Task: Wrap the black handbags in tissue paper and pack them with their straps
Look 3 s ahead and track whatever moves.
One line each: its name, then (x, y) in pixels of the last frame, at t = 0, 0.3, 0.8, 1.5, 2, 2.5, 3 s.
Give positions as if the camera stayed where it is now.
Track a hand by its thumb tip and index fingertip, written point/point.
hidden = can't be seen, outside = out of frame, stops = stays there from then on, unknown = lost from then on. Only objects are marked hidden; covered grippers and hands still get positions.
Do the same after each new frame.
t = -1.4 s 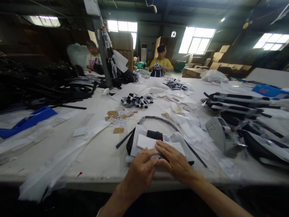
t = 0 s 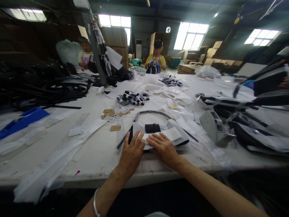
black handbag wrapped in white tissue: (154, 136) (154, 134) (155, 135) (155, 135) (156, 136) (157, 131) (159, 125)
left hand: (143, 145)/(146, 139) (148, 148)/(149, 139) (138, 129)/(134, 130) (144, 146)/(150, 140) (145, 152)/(149, 143) (143, 142)/(149, 134) (138, 134)/(139, 127)
right hand: (151, 147)/(146, 140) (149, 151)/(147, 138) (150, 152)/(148, 136) (152, 149)/(147, 140) (149, 153)/(147, 140) (151, 141)/(148, 133) (164, 143)/(159, 136)

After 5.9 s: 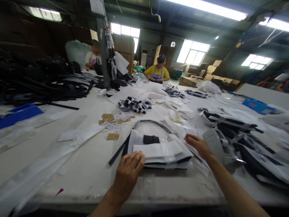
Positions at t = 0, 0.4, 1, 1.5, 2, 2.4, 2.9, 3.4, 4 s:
black handbag wrapped in white tissue: (154, 150) (157, 149) (154, 150) (156, 154) (159, 155) (160, 155) (160, 155) stops
translucent wrapping strip: (150, 187) (152, 182) (149, 180) (152, 191) (153, 208) (154, 212) (155, 205) (156, 182) (151, 156)
left hand: (139, 162)/(146, 156) (146, 167)/(151, 159) (145, 167)/(150, 159) (144, 169)/(150, 160) (144, 171)/(151, 160) (144, 172)/(152, 165) (145, 173)/(153, 167) (146, 165)/(148, 162) (148, 170)/(150, 169)
right hand: (188, 136)/(187, 136) (154, 127)/(154, 126) (144, 125)/(147, 125) (149, 144)/(149, 145) (153, 171)/(149, 172) (158, 187)/(153, 185) (156, 194)/(149, 195) (158, 177)/(149, 175) (151, 154)/(151, 158)

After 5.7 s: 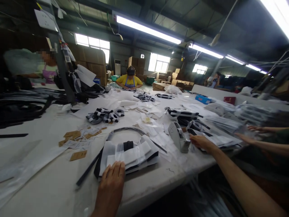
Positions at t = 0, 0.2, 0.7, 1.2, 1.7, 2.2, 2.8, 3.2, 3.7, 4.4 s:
piece of clear tape: hidden (184, 137) (191, 143) (191, 149) (115, 158) hidden hidden hidden hidden hidden
left hand: (119, 173)/(124, 164) (119, 173)/(124, 164) (119, 174)/(124, 164) (119, 175)/(124, 164) (119, 176)/(123, 164) (119, 176)/(123, 164) (119, 177)/(124, 164) (113, 176)/(118, 161) (106, 176)/(112, 163) (109, 176)/(115, 152)
right hand: (188, 134)/(189, 139) (183, 135)/(184, 139) (191, 143)/(195, 145) (187, 147)/(193, 150) (118, 161)/(119, 158) (115, 142)/(113, 130) (129, 153)/(127, 140) (138, 149)/(137, 137) (145, 173)/(140, 147) (145, 172)/(139, 147)

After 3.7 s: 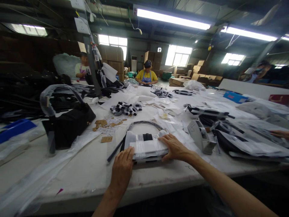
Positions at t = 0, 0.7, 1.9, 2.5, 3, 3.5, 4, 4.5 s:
black handbag wrapped in white tissue: (147, 146) (147, 147) (151, 148) (151, 148) (154, 155) stops
brown hang tag with white label: (107, 139) (107, 139) (107, 139) (107, 139) (97, 127) (109, 125) (108, 132) (112, 137)
left hand: (129, 158)/(134, 149) (131, 159)/(136, 140) (116, 160)/(120, 154) (114, 137)/(112, 135) (100, 130)/(102, 133) (111, 131)/(112, 130) (110, 137)/(112, 135) (114, 139)/(115, 148)
right hand: (163, 163)/(158, 139) (163, 163)/(158, 140) (154, 162)/(157, 167) (155, 131)/(155, 129) (142, 142)/(144, 145) (115, 148)/(113, 145) (116, 144)/(118, 147) (125, 144)/(122, 145)

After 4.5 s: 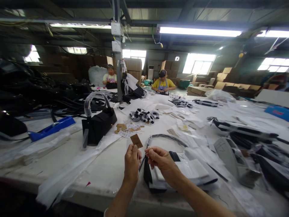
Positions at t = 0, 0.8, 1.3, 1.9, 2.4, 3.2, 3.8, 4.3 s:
brown hang tag with white label: (136, 141) (144, 143) (147, 144) (150, 145) (152, 145) (145, 143) (145, 145) (145, 146)
left hand: (137, 144)/(137, 153) (141, 149)/(146, 146) (145, 147)/(147, 145) (142, 146)/(143, 147) (143, 141)/(142, 144) (143, 144)/(147, 143) (142, 144)/(146, 143) (144, 147)/(147, 146)
right hand: (150, 150)/(145, 151) (161, 146)/(161, 146) (150, 146)/(150, 146) (155, 150)/(150, 150) (155, 148)/(159, 148) (143, 148)/(142, 146) (143, 145)/(145, 144) (144, 148)/(142, 147)

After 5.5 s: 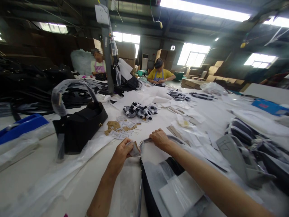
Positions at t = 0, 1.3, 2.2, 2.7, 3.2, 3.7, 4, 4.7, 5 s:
black handbag wrapped in white tissue: (174, 183) (184, 178) (175, 172) (171, 162) (173, 169) (177, 178) (177, 177) stops
brown hang tag with white label: (135, 149) hidden hidden hidden hidden hidden hidden (135, 162) hidden
coiled strap in tissue: hidden hidden hidden (152, 109) (155, 120) (164, 147) (161, 148) (156, 146) (155, 143)
left hand: (135, 142)/(134, 146) (150, 148)/(145, 137) (149, 139)/(147, 135) (144, 141)/(145, 140) (145, 140)/(146, 139) (146, 141)/(146, 138) (146, 141)/(147, 139) (152, 139)/(149, 135) (153, 139)/(148, 138)
right hand: (151, 139)/(149, 139) (178, 134)/(176, 134) (178, 131)/(178, 132) (157, 118)/(156, 116) (155, 120)/(152, 113) (161, 144)/(160, 146) (161, 143)/(156, 140) (153, 138)/(150, 136) (153, 139)/(151, 137)

